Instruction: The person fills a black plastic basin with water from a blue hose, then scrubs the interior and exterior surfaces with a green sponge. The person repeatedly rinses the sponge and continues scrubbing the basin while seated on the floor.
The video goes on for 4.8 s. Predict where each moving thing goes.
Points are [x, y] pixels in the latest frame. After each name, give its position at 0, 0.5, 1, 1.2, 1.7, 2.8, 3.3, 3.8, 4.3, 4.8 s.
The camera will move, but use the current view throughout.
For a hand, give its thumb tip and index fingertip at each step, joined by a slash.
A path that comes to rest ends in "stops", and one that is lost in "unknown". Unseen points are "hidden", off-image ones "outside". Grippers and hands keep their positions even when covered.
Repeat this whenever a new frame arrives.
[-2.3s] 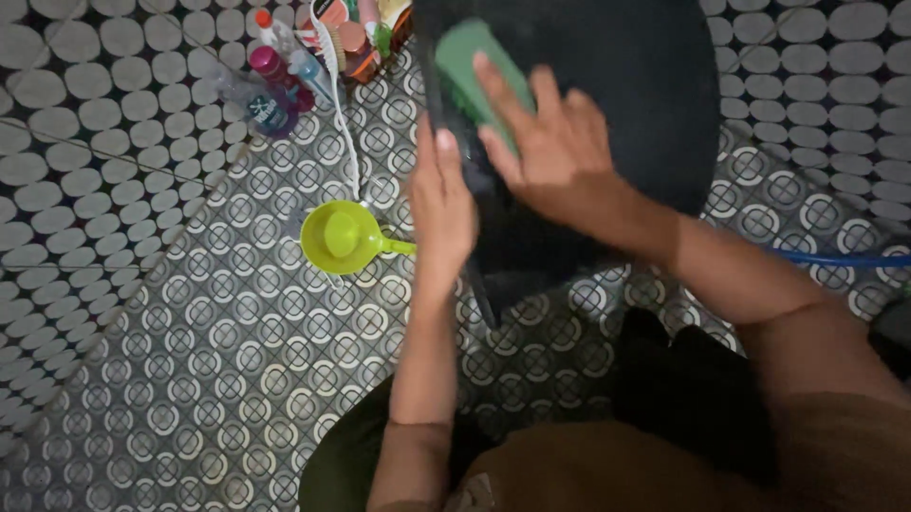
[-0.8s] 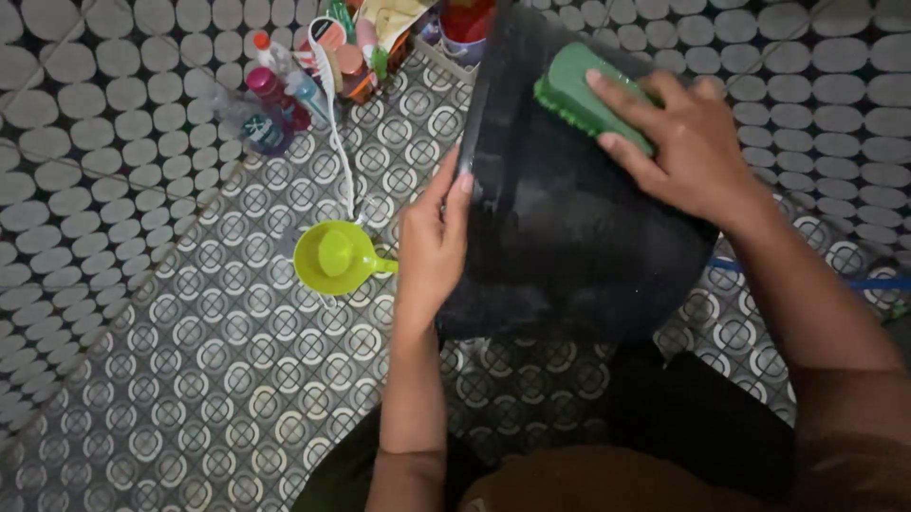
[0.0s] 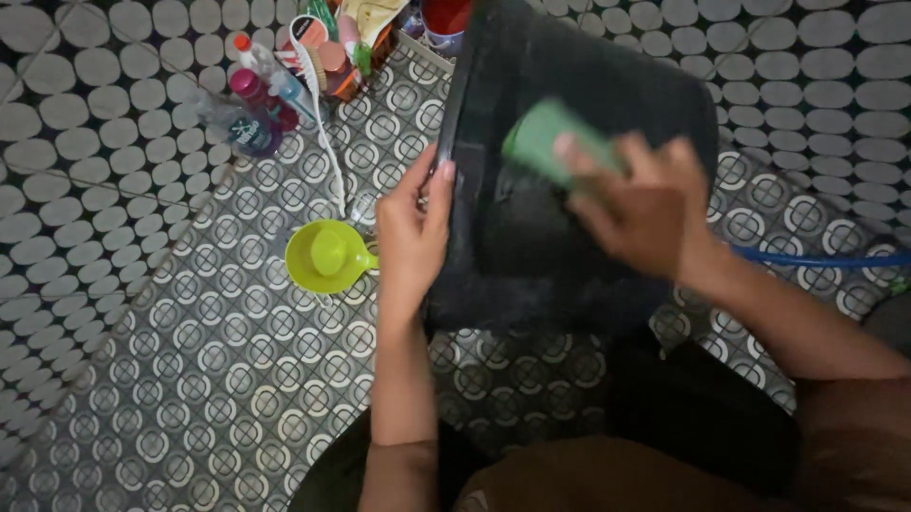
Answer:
black plastic basin: [569, 171] [565, 169] [557, 171] [573, 160] [589, 150] [580, 154] [585, 155] [594, 161] [595, 162] [583, 163]
green scrub brush: [561, 146] [535, 183] [519, 206] [538, 124] [515, 196] [555, 165] [539, 174] [509, 245] [518, 287] [525, 282]
left hand: [450, 169]/[440, 146] [436, 141]/[435, 121] [424, 131]/[414, 112] [458, 170]/[433, 135] [459, 185]/[461, 167] [449, 176]/[450, 163] [451, 179]/[454, 169] [457, 182]/[468, 173] [461, 181]/[468, 173] [444, 182]/[449, 173]
right hand: [577, 197]/[565, 139] [547, 230]/[538, 184] [533, 251]/[521, 207] [539, 172]/[535, 114] [521, 231]/[518, 191] [560, 218]/[552, 189] [542, 226]/[534, 186] [538, 251]/[494, 259] [549, 302]/[510, 291] [551, 299]/[522, 285]

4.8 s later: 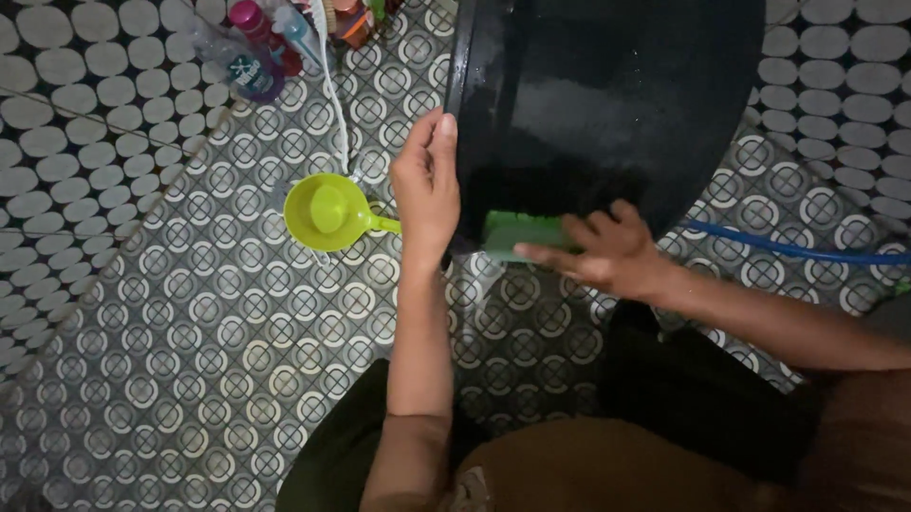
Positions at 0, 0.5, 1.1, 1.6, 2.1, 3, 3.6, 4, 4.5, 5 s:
black plastic basin: [601, 102] [594, 107] [599, 99] [588, 90] [573, 69] [549, 88] [582, 92] [585, 94] [591, 100] [584, 94]
green scrub brush: [530, 236] [520, 252] [530, 224] [557, 168] [655, 43] [571, 100] [500, 186] [485, 220] [518, 237] [520, 220]
left hand: [447, 121]/[452, 114] [434, 114]/[445, 110] [434, 113]/[443, 111] [441, 120]/[439, 104] [442, 116]/[431, 114] [413, 114]/[409, 115] [439, 85]/[439, 87] [440, 84]/[436, 85] [440, 87]/[436, 86] [434, 83]/[433, 84]
right hand: [557, 255]/[528, 239] [557, 255]/[509, 254] [548, 233]/[525, 212] [564, 210]/[551, 172] [636, 106]/[649, 57] [561, 161]/[553, 122] [514, 210]/[484, 207] [524, 233]/[473, 238] [559, 247]/[503, 248] [552, 225]/[507, 225]

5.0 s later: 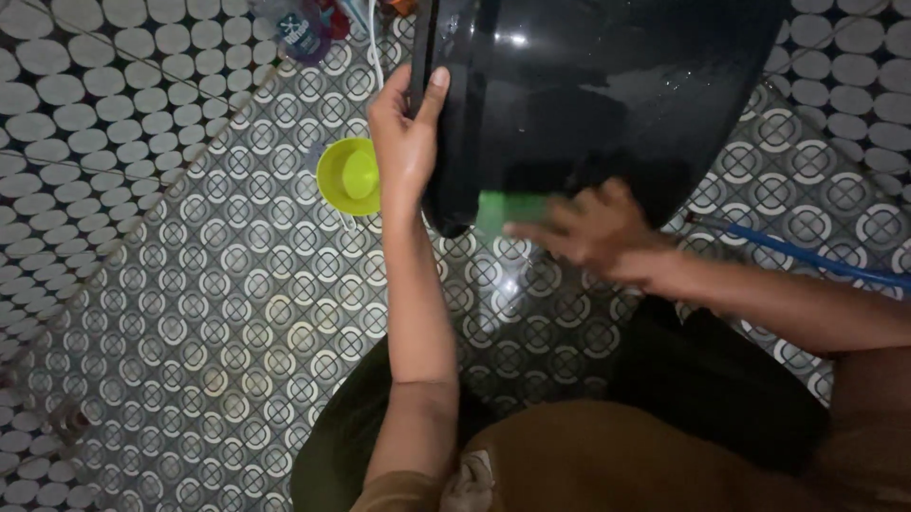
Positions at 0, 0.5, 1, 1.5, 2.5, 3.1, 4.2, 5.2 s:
black plastic basin: [591, 94] [586, 86] [580, 86] [575, 81] [587, 91] [598, 96] [593, 97] [646, 79]
green scrub brush: [521, 215] [563, 203] [580, 198] [644, 117] [615, 126] [506, 196] [518, 207] [609, 87]
left hand: [444, 74]/[445, 76] [444, 67]/[442, 67] [436, 71]/[437, 74] [434, 72]/[436, 73] [439, 68]/[440, 64] [451, 67]/[454, 62] [442, 70]/[446, 72] [523, 106]/[515, 119]
right hand: [553, 223]/[507, 218] [595, 221]/[578, 197] [595, 226]/[580, 203] [633, 169]/[641, 135] [619, 172]/[608, 147] [526, 220]/[491, 210] [539, 217]/[502, 217] [597, 145]/[604, 91]

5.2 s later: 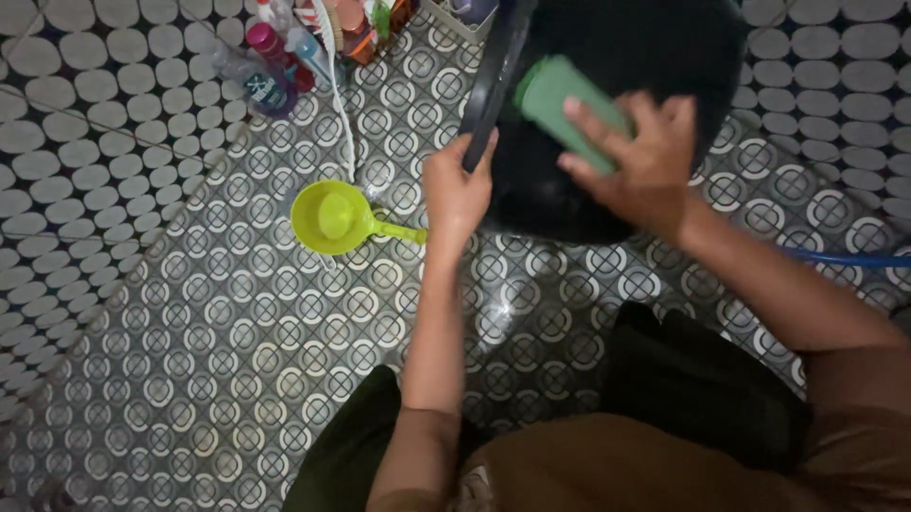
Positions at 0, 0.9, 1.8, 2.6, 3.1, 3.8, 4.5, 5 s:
black plastic basin: [605, 102] [578, 102] [585, 90] stops
green scrub brush: [572, 111] [615, 40] [537, 176] [547, 118] [533, 189] [606, 75] [557, 153] [577, 122]
left hand: [495, 134]/[488, 146] [463, 150]/[457, 150] [472, 156]/[467, 157] [462, 146]/[475, 141] [464, 133]/[492, 130] [477, 128]/[481, 147] [474, 125]/[474, 154] [478, 121]/[478, 148]
right hand: [567, 165]/[568, 116] [613, 93]/[621, 57] [546, 198]/[539, 172] [559, 157]/[551, 121] [547, 214]/[527, 200] [595, 130]/[605, 90] [565, 183]/[549, 167] [571, 165]/[568, 139]

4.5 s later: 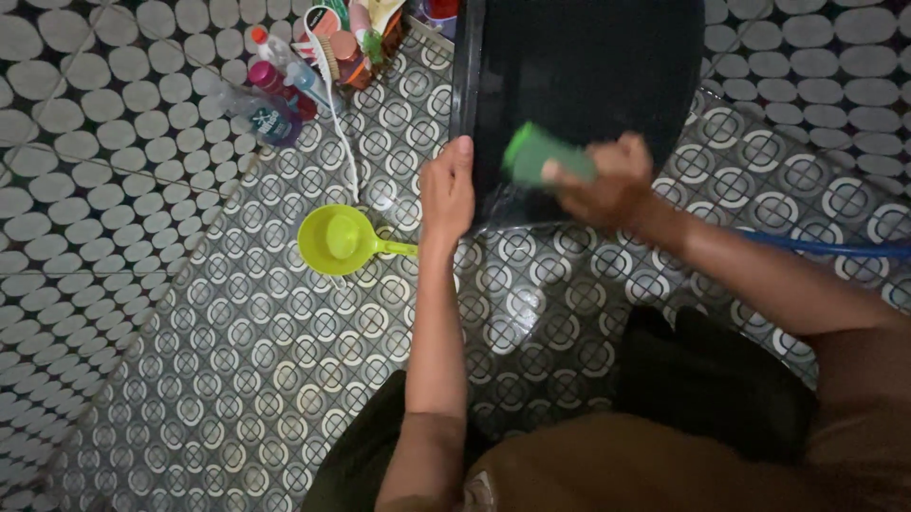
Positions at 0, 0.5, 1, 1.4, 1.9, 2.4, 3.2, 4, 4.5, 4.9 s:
black plastic basin: [574, 102] [572, 102] [570, 102] [573, 98] [575, 97] [580, 103] [607, 86] [589, 58] stops
green scrub brush: [548, 159] [565, 128] [544, 172] [526, 224] [526, 200] [520, 167] [593, 72] [538, 202] [566, 213] [593, 189]
left hand: [462, 139]/[466, 165] [465, 135]/[469, 160] [460, 133]/[464, 160] [459, 132]/[464, 162] [458, 131]/[462, 161] [458, 129]/[463, 155] [505, 87]/[510, 98] [507, 74]/[510, 104] [511, 70]/[518, 95] [514, 68]/[518, 86]
right hand: [559, 188]/[541, 174] [563, 170]/[556, 145] [560, 196]/[540, 187] [549, 221]/[517, 231] [540, 211]/[522, 204] [536, 187]/[512, 176] [601, 112]/[590, 76] [568, 202]/[533, 208] [596, 210]/[568, 216] [606, 200]/[585, 197]

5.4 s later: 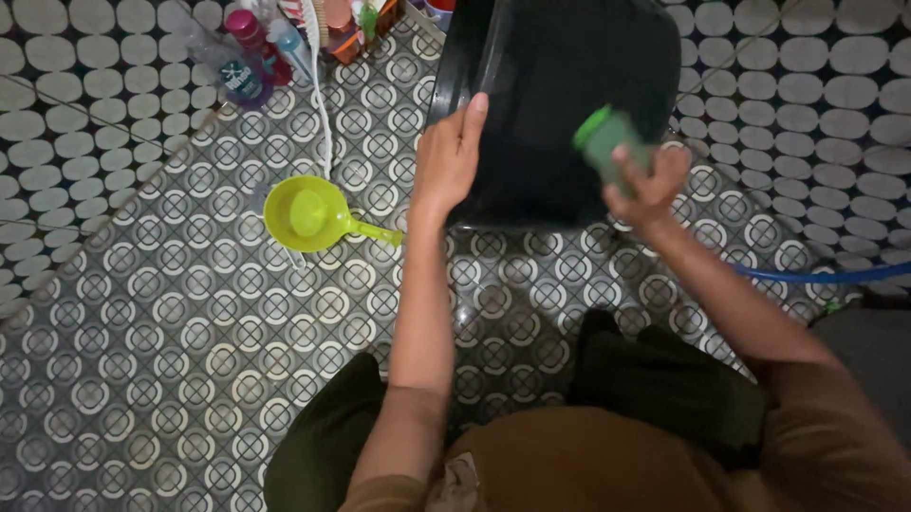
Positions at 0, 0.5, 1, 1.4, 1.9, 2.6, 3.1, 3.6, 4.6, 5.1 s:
black plastic basin: [552, 102] [558, 105] [561, 105] [567, 108] [571, 110] [560, 104] [555, 107] [568, 98] [553, 123] [553, 120]
green scrub brush: [613, 148] [523, 159] [532, 165] [510, 172] [489, 199] [639, 111] [586, 148] [588, 130] [534, 189] [540, 179]
left hand: [479, 97]/[479, 118] [473, 101]/[478, 110] [472, 96]/[476, 112] [477, 96]/[479, 105] [483, 96]/[484, 124] [472, 97]/[475, 117] [462, 103]/[465, 126] [486, 157]/[481, 153] [491, 121]/[483, 156] [473, 121]/[479, 120]
right hand: [604, 185]/[607, 155] [534, 189]/[516, 175] [537, 194]/[520, 183] [511, 195]/[491, 190] [508, 210]/[478, 206] [620, 156]/[640, 117] [579, 185]/[583, 158] [575, 164]/[588, 131] [539, 221]/[529, 205] [540, 220]/[534, 197]

